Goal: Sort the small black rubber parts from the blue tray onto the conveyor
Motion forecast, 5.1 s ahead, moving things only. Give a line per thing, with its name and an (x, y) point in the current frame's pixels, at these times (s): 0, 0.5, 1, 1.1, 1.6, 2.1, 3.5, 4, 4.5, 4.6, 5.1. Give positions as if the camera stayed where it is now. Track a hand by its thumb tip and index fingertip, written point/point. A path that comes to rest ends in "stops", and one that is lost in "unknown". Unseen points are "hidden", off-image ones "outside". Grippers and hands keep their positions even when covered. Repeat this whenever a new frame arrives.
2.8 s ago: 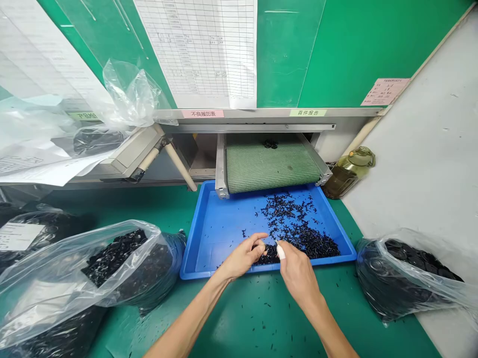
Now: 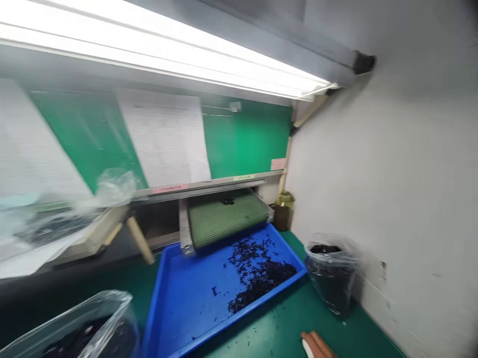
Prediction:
black rubber ring: (230, 202) (230, 202) (230, 202) (230, 202) (229, 203) (226, 243) (222, 256) (224, 254) (226, 253) (225, 255) (225, 257)
black rubber ring: hidden hidden hidden hidden hidden hidden (230, 211) (237, 240) (234, 248) hidden hidden

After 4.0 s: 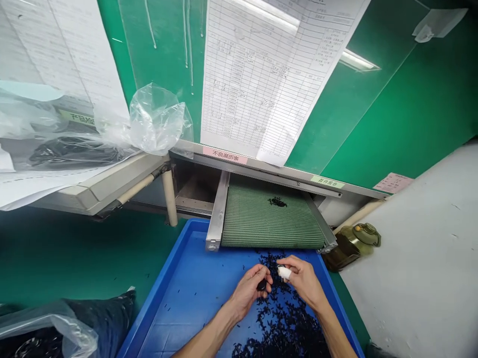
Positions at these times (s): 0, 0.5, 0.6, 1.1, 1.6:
black rubber ring: (282, 266) (275, 276) hidden hidden hidden
left hand: (267, 267)/(269, 276) (275, 279)/(274, 276) (273, 274)/(273, 276) (266, 271)/(267, 273) (267, 274)/(266, 272)
right hand: (286, 273)/(277, 265) (286, 274)/(273, 267) (294, 251)/(282, 242) (293, 212)/(290, 206) (286, 205)/(284, 204)

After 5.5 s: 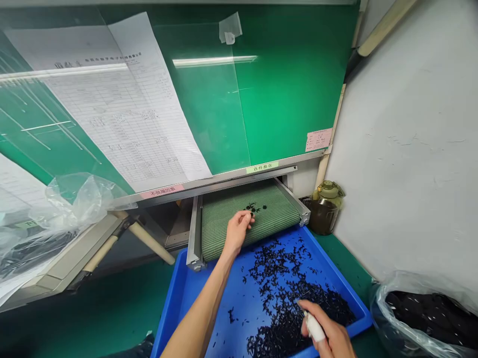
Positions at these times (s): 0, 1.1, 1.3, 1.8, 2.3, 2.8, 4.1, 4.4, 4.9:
thin metal trimming tool: hidden (286, 303) (285, 305) (288, 304) (292, 310) hidden hidden (285, 279) (286, 269)
small black rubber cap: (251, 216) (248, 281) (247, 283) (249, 289) (248, 289) (256, 282) hidden hidden hidden
left hand: (249, 215)/(253, 215) (245, 283)/(248, 274) (244, 284)/(248, 276) (246, 290)/(249, 281) (248, 292)/(249, 286) (254, 282)/(253, 277) (245, 266)/(251, 268) (246, 265)/(251, 266) (249, 267)/(254, 265)

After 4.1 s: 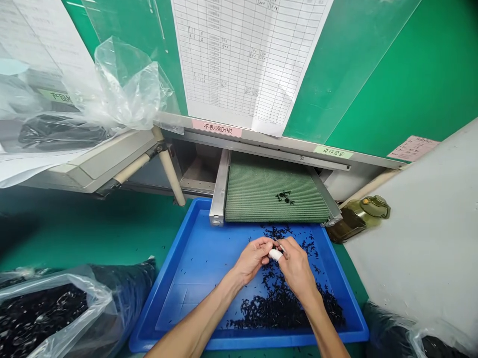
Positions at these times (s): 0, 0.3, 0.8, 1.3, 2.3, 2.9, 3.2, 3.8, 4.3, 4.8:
thin metal trimming tool: hidden (309, 270) (312, 262) (312, 258) hidden hidden (312, 263) (312, 264) hidden hidden
small black rubber cap: (287, 200) (287, 200) (287, 200) (287, 200) (295, 205) (276, 242) (278, 243) stops
right hand: (283, 252)/(273, 248) (294, 261)/(278, 247) (293, 257)/(278, 249) (294, 257)/(279, 251) (302, 213)/(295, 203) (289, 252)/(273, 242) (298, 259)/(283, 249) (289, 255)/(281, 252) (277, 251)/(272, 253) (284, 260)/(276, 259)

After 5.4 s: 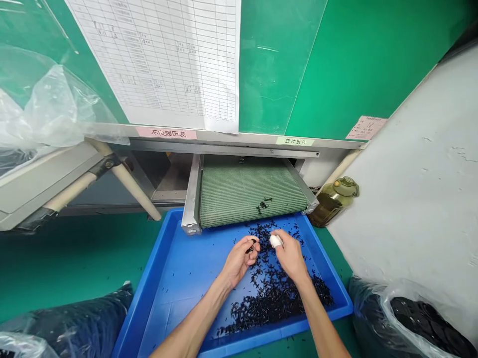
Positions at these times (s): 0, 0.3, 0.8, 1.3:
thin metal trimming tool: hidden (291, 222) (290, 240) (289, 261)
small black rubber cap: (263, 205) (263, 205) (253, 240) (256, 244)
right hand: (279, 243)/(270, 235) (273, 210)/(264, 201) (264, 245)/(256, 243) (277, 253)/(267, 251)

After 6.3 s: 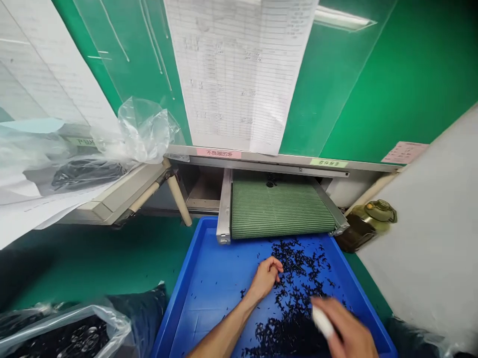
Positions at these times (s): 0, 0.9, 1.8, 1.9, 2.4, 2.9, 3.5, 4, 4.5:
black rubber ring: (270, 184) (271, 230) (275, 259) (275, 260) (279, 261) (272, 256) (270, 257) stops
black rubber ring: hidden hidden hidden hidden hidden hidden (293, 180) (299, 192) (282, 235)
left hand: (277, 270)/(281, 270) (262, 243)/(269, 245) (274, 251)/(276, 263) (274, 250)/(277, 261) (278, 254)/(278, 262) (272, 247)/(273, 253) (273, 249)/(273, 255) (273, 250)/(274, 257) (266, 244)/(274, 254)
right hand: (313, 290)/(301, 276) (277, 230)/(270, 226) (281, 257)/(277, 260) (282, 257)/(276, 258) (288, 256)/(284, 257) (300, 197)/(294, 192) (290, 177)/(291, 177) (300, 193)/(299, 193) (282, 238)/(278, 232)

